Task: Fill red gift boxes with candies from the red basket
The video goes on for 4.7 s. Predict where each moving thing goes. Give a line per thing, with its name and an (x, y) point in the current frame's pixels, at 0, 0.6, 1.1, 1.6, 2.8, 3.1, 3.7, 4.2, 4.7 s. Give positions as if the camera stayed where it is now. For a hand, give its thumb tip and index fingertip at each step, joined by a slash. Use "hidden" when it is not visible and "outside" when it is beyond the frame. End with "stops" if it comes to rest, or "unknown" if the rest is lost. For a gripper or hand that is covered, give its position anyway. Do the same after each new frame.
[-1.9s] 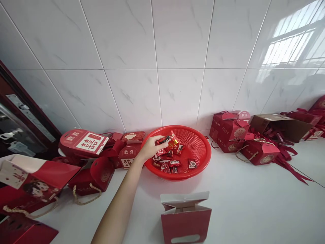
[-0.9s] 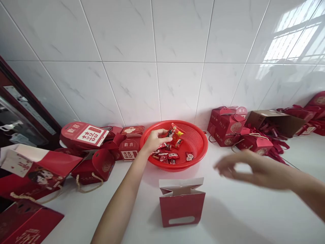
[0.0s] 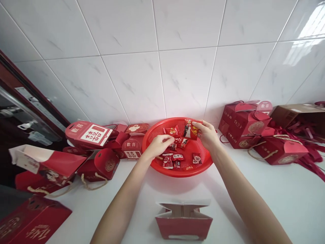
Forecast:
red and yellow candy packet: (191, 129) (196, 129) (198, 127) stops
dark red candy packet with white label: (197, 159) (197, 159) (197, 159) (197, 159) (197, 159) (197, 159) (196, 157) (187, 146) (186, 148)
left hand: (176, 140)/(176, 143) (180, 154)/(182, 151) (176, 142)/(178, 142) (174, 144)/(174, 143) (172, 138)/(177, 134) (191, 159)/(195, 150) (193, 161)/(196, 156) (183, 152)/(186, 152) (185, 153)/(187, 146)
right hand: (191, 122)/(193, 123) (196, 121)/(198, 123) (198, 125)/(202, 125) (195, 125)/(197, 124) (196, 126)/(197, 125) stops

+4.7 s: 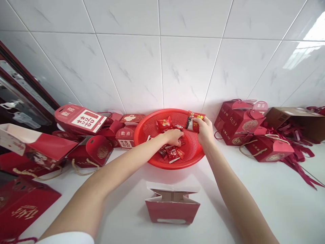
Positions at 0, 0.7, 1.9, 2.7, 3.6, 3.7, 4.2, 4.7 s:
dark red candy packet with white label: (181, 141) (176, 117) (182, 120) (181, 117) (185, 121) (185, 121) (184, 120) (184, 118)
left hand: (179, 146)/(181, 140) (181, 119)/(181, 112) (189, 125)/(186, 117) (187, 117)/(181, 115) (187, 118)/(182, 121) (186, 116)/(182, 120) (183, 116)/(181, 120) (185, 115)/(183, 118)

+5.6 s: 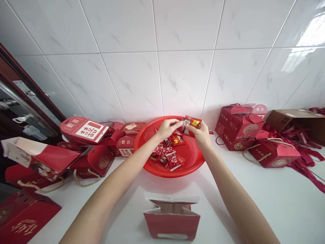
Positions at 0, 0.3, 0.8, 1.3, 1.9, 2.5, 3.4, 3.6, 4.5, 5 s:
red gift bag with oval window: (172, 221) (172, 221) (172, 221) (172, 221) (172, 221) (172, 221) (172, 221) (172, 221) (172, 221) (174, 209)
red and yellow candy packet: (192, 125) (192, 125) (195, 124) (195, 124) (195, 125) (196, 124) (192, 133) (191, 133) (211, 130) (217, 132)
dark red candy packet with white label: (185, 125) (186, 125) (188, 126) (188, 126) (188, 127) (189, 126) (184, 137) (181, 138) (200, 131) (204, 133)
left hand: (185, 123)/(184, 126) (185, 122)/(183, 128) (178, 136)/(177, 137) (170, 153)/(167, 146) (174, 151)/(177, 147) (180, 154)/(179, 151) (163, 142)/(165, 134) (162, 141)/(165, 132) (155, 202)/(158, 199) (162, 189)/(168, 199)
right hand: (185, 123)/(190, 120) (186, 123)/(190, 121) (189, 124)/(193, 121) (188, 124)/(193, 121) (188, 124)/(193, 121) (189, 123)/(193, 120) (185, 132)/(185, 127) (182, 134)/(181, 128) (203, 128)/(200, 124) (207, 130)/(202, 124)

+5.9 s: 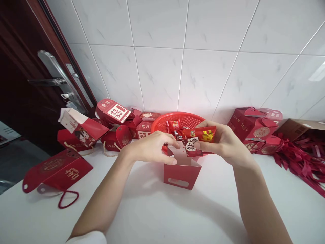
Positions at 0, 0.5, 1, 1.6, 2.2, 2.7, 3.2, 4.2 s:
red gift bag with oval window: (181, 171) (181, 171) (181, 172) (181, 173) (181, 173) (181, 172) (181, 173) (183, 189)
red and yellow candy packet: (204, 137) (196, 142) (191, 143) (184, 155) hidden hidden hidden hidden
dark red candy packet with white label: (192, 146) (185, 157) hidden hidden hidden hidden hidden hidden
left hand: (176, 162)/(184, 152) (176, 163)/(185, 151) (177, 163)/(181, 152) (177, 164)/(185, 151) (176, 162)/(186, 150) (176, 162)/(184, 152) (174, 161)/(187, 152) (179, 171)/(193, 156)
right hand: (193, 145)/(194, 137) (186, 150)/(187, 142) (190, 146)/(189, 146) (187, 159)/(182, 157) (186, 162)/(182, 169) (167, 173)/(192, 172) (167, 184)/(171, 164) (180, 161)/(205, 153)

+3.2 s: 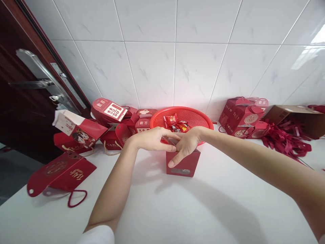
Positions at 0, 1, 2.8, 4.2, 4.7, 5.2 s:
red gift bag with oval window: (183, 161) (187, 173) (186, 160) (195, 154) (201, 150) (200, 151)
left hand: (176, 150)/(187, 142) (182, 159)/(193, 145) (177, 155)/(186, 147) (185, 139)/(190, 129) (190, 134)/(190, 122) (188, 134)/(190, 131)
right hand: (172, 170)/(174, 154) (183, 148)/(204, 140) (183, 164)/(187, 159) (202, 138)/(196, 137) (207, 130)/(204, 133) (206, 131)/(202, 133)

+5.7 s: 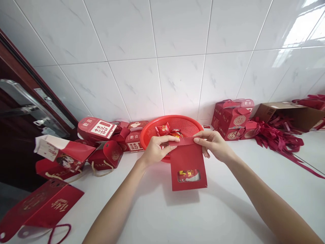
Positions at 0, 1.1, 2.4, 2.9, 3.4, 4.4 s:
red gift bag with oval window: (188, 165) (267, 136) hidden (274, 137) stops
red and yellow candy packet: (187, 174) (257, 143) hidden hidden hidden hidden
red gift box with white double-happiness panel: (97, 129) (97, 129) (97, 129) (123, 152) (176, 197) (187, 187)
left hand: (175, 146)/(180, 142) (184, 151)/(185, 146) (102, 111)/(97, 109) unknown
right hand: (194, 139)/(192, 142) (285, 123)/(288, 122) unknown

